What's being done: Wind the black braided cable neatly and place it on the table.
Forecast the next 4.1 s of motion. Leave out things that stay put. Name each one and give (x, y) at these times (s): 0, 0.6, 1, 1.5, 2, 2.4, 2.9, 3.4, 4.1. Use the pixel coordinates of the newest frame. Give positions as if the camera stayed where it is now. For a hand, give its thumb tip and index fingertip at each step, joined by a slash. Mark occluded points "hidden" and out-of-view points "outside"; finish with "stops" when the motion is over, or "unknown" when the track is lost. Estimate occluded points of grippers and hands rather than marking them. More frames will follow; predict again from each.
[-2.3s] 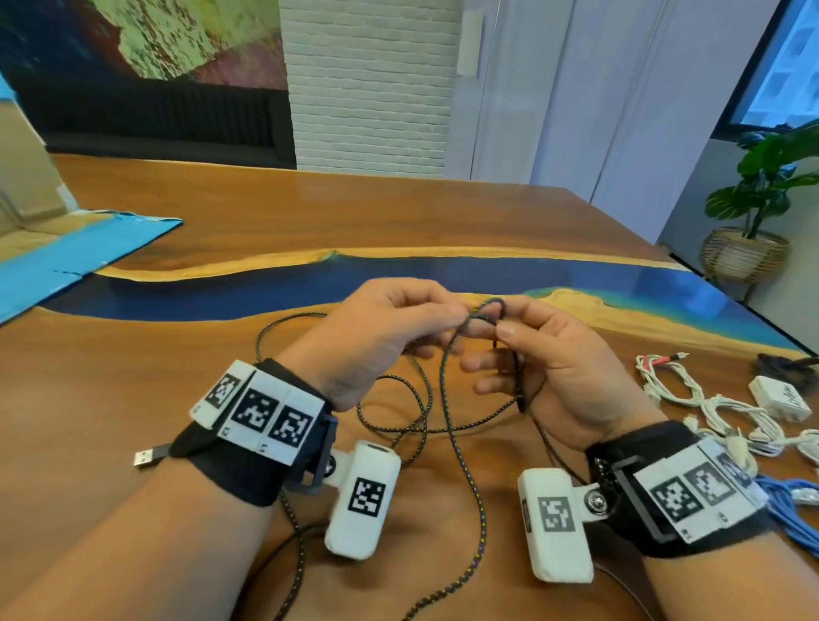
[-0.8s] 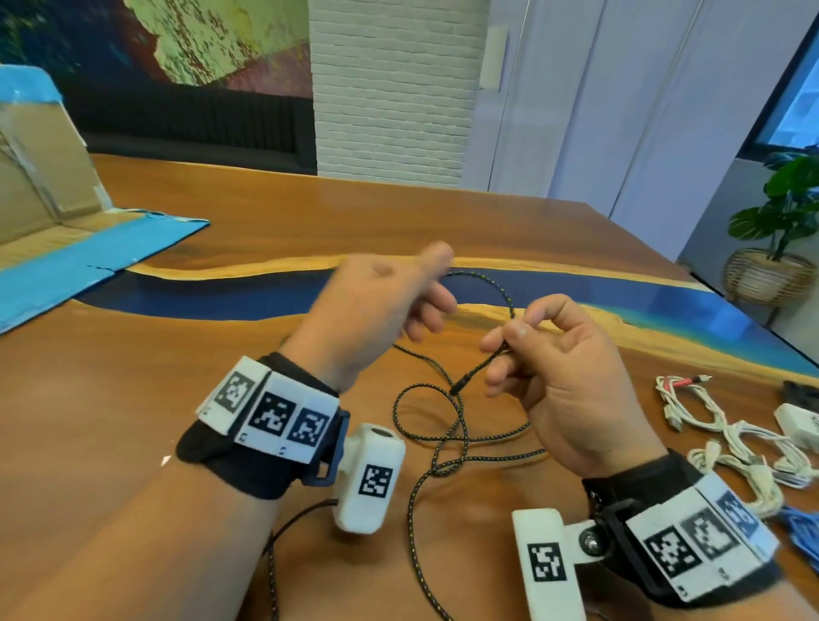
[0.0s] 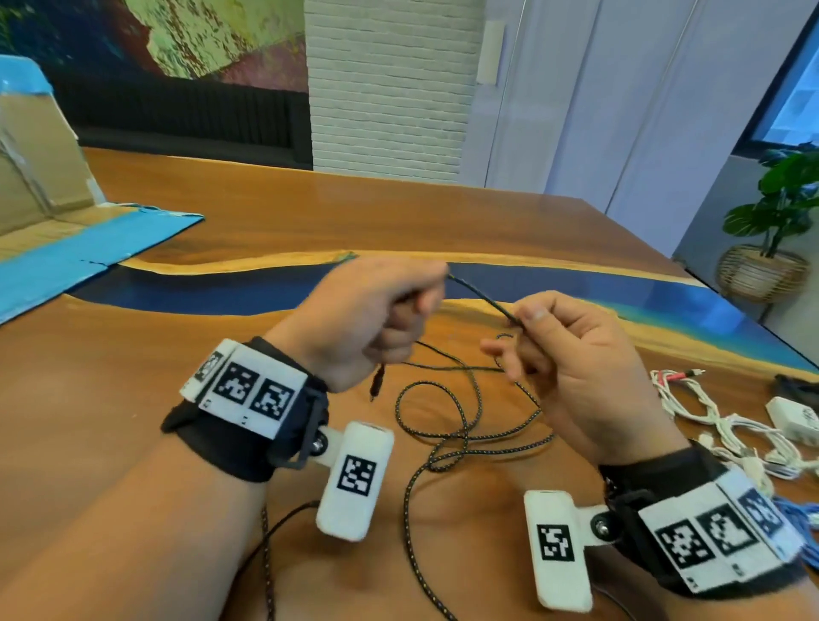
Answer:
black braided cable: (463, 410) (472, 429) (475, 414) (474, 442) (453, 414) (432, 425) (513, 394) (425, 310) (491, 315)
left hand: (444, 265)/(426, 310) (471, 309)/(497, 334) (441, 259)/(489, 260) (453, 310)/(478, 330) (422, 243)/(470, 235) (424, 272)/(434, 244) (481, 300)/(502, 356) (401, 244)/(422, 226) (441, 292)/(457, 286)
right hand: (526, 305)/(506, 322) (479, 343)/(462, 362) (497, 329)/(471, 315) (482, 336)/(452, 337) (504, 330)/(480, 311) (456, 353)/(433, 336) (543, 299)/(519, 280) (435, 381)/(409, 365) (523, 318)/(502, 293)

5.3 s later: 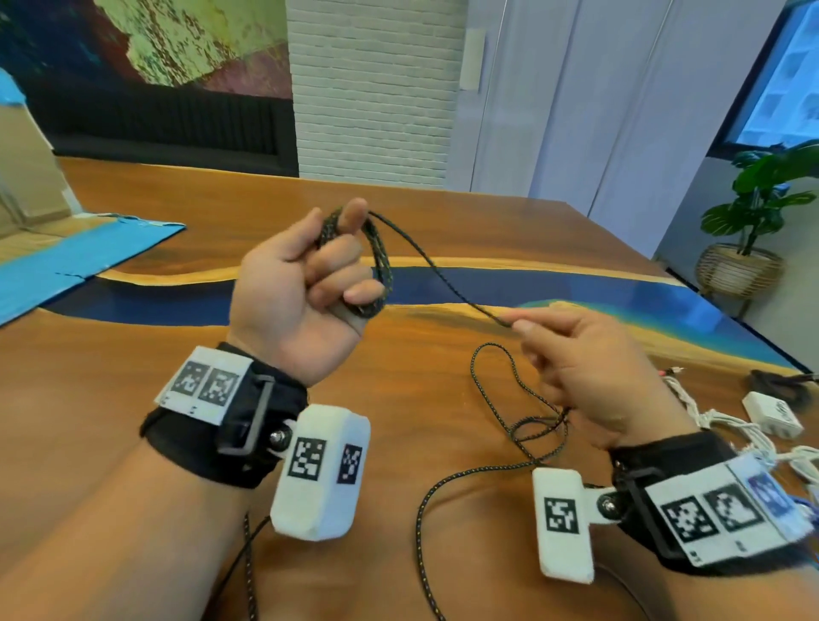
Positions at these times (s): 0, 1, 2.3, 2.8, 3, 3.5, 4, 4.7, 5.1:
black braided cable: (381, 262) (443, 311) (394, 298) (368, 296) (367, 296) (373, 256) (427, 350) (395, 294) (464, 355)
left hand: (331, 212)/(369, 211) (417, 261)/(434, 296) (383, 264)/(386, 300) (350, 246)/(358, 275) (349, 246)/(360, 275) (322, 209)/(342, 219) (427, 314)/(431, 344) (420, 277)/(388, 315) (469, 320)/(452, 382)
right hand: (520, 324)/(500, 320) (524, 310)/(508, 305) (576, 272)/(521, 300) (480, 369)/(484, 357) (486, 342)/(487, 353) (485, 354)/(481, 390) (476, 352)/(479, 380) (428, 372)/(439, 323) (519, 301)/(501, 298)

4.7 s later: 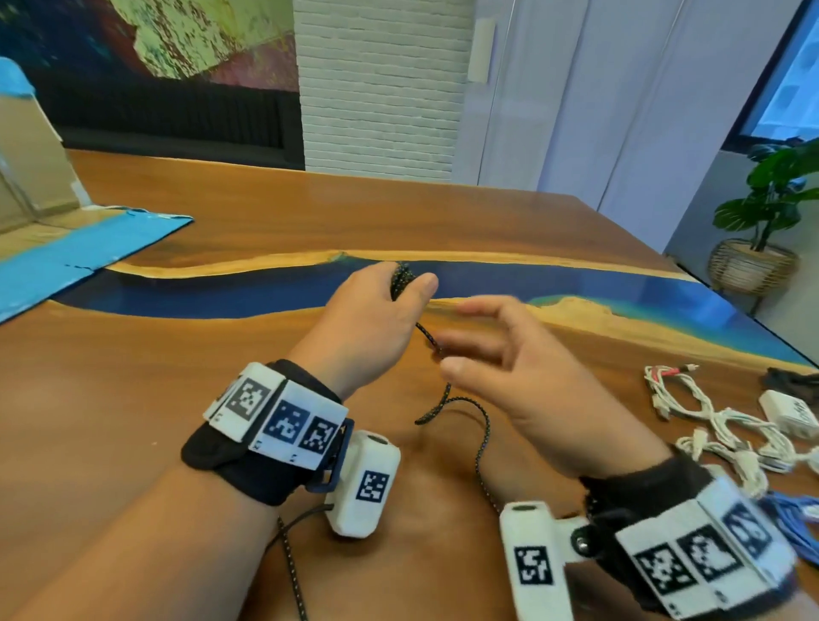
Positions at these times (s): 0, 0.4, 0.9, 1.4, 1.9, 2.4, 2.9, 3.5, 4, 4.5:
black braided cable: (407, 288) (478, 351) (406, 296) (449, 326) (419, 300) (454, 351) (422, 291) (469, 354) (417, 290) (471, 359)
left hand: (433, 270)/(400, 309) (484, 315)/(467, 378) (392, 258)/(414, 249) (451, 298)/(449, 355) (405, 242)/(451, 238) (470, 318)/(478, 365) (412, 241)/(472, 247) (483, 311)/(485, 376) (394, 247)/(433, 239) (477, 310)/(467, 372)
right hand: (442, 367)/(452, 318) (535, 295)/(517, 293) (424, 408)/(406, 365) (488, 356)/(478, 324) (473, 349)/(451, 334) (487, 332)/(491, 369) (476, 348)/(445, 342) (508, 319)/(503, 352) (458, 357)/(428, 348) (517, 318)/(519, 340)

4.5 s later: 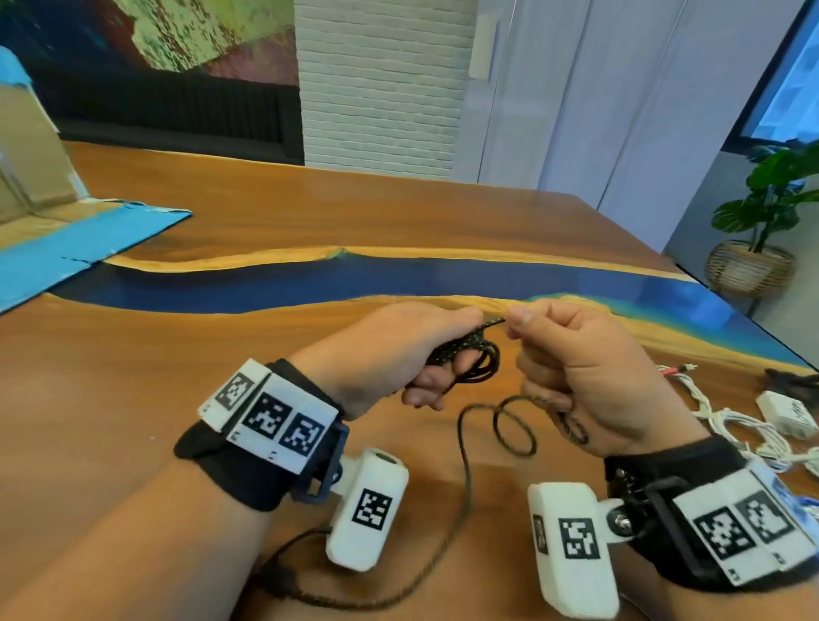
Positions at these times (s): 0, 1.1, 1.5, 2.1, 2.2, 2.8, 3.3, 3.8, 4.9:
black braided cable: (471, 356) (430, 310) (448, 321) (457, 327) (458, 330) (462, 330) (486, 358) (468, 329) (449, 326)
left hand: (478, 306)/(468, 369) (434, 290)/(453, 304) (462, 299)/(444, 329) (449, 257)/(452, 303) (451, 270)/(451, 310) (453, 262)/(451, 307) (477, 271)/(465, 337) (466, 268)/(456, 324) (435, 260)/(425, 308)
right hand: (518, 315)/(519, 337) (487, 322)/(459, 312) (592, 274)/(564, 299) (498, 342)/(478, 319) (507, 338)/(482, 304) (497, 319)/(504, 327) (486, 328)/(482, 332) (448, 350)/(439, 339) (501, 332)/(483, 294)

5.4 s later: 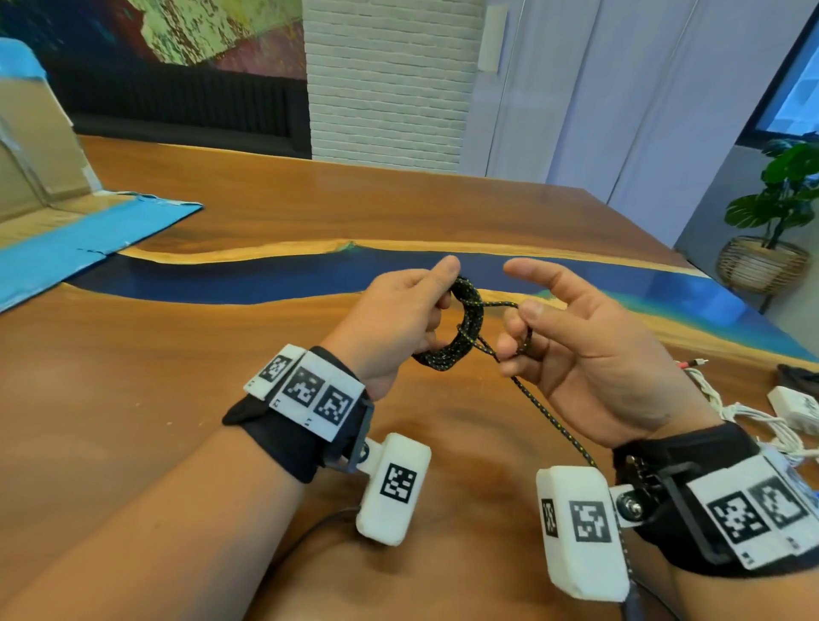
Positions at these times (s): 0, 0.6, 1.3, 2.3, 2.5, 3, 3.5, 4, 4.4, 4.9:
black braided cable: (463, 325) (470, 328) (430, 301) (429, 306) (428, 302) (429, 291) (434, 301) (457, 316) (465, 304) (474, 315)
left hand: (451, 257)/(443, 302) (457, 257)/(463, 306) (416, 239)/(414, 283) (407, 244)/(412, 286) (407, 239)/(411, 282) (402, 226)/(405, 271) (413, 238)/(417, 281) (439, 248)/(449, 293) (433, 234)/(449, 283) (485, 274)/(465, 309)
right hand: (523, 307)/(503, 269) (498, 314)/(501, 303) (524, 332)/(492, 306) (569, 301)/(551, 297) (569, 300)/(550, 296) (569, 301)/(555, 295) (520, 331)/(506, 323) (490, 329)/(484, 337) (485, 308)/(452, 307) (475, 330)/(461, 327)

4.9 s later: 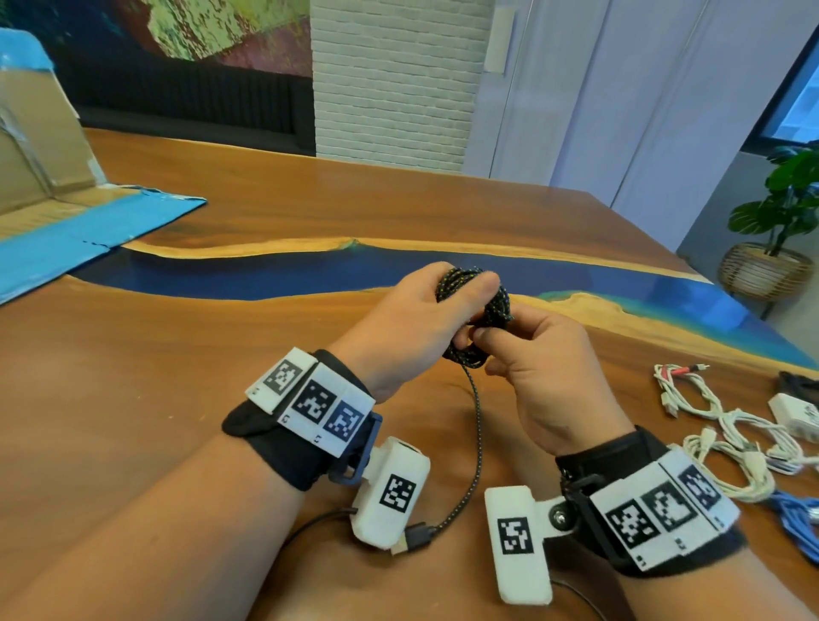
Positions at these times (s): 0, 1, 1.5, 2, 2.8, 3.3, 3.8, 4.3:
black braided cable: (476, 315) (490, 306) (472, 304) (467, 298) (441, 268) (416, 258) (441, 267) (477, 273)
left hand: (488, 274)/(468, 309) (481, 265)/(469, 307) (469, 261)/(467, 295) (460, 250)/(463, 287) (423, 228)/(433, 256) (400, 219)/(413, 245) (425, 225)/(431, 260) (446, 237)/(464, 268)
right hand: (477, 331)/(463, 326) (522, 280)/(487, 258) (491, 325)/(497, 289) (513, 304)/(507, 284) (508, 334)/(485, 323) (532, 317)/(501, 327) (499, 340)/(478, 321) (486, 321)/(479, 328)

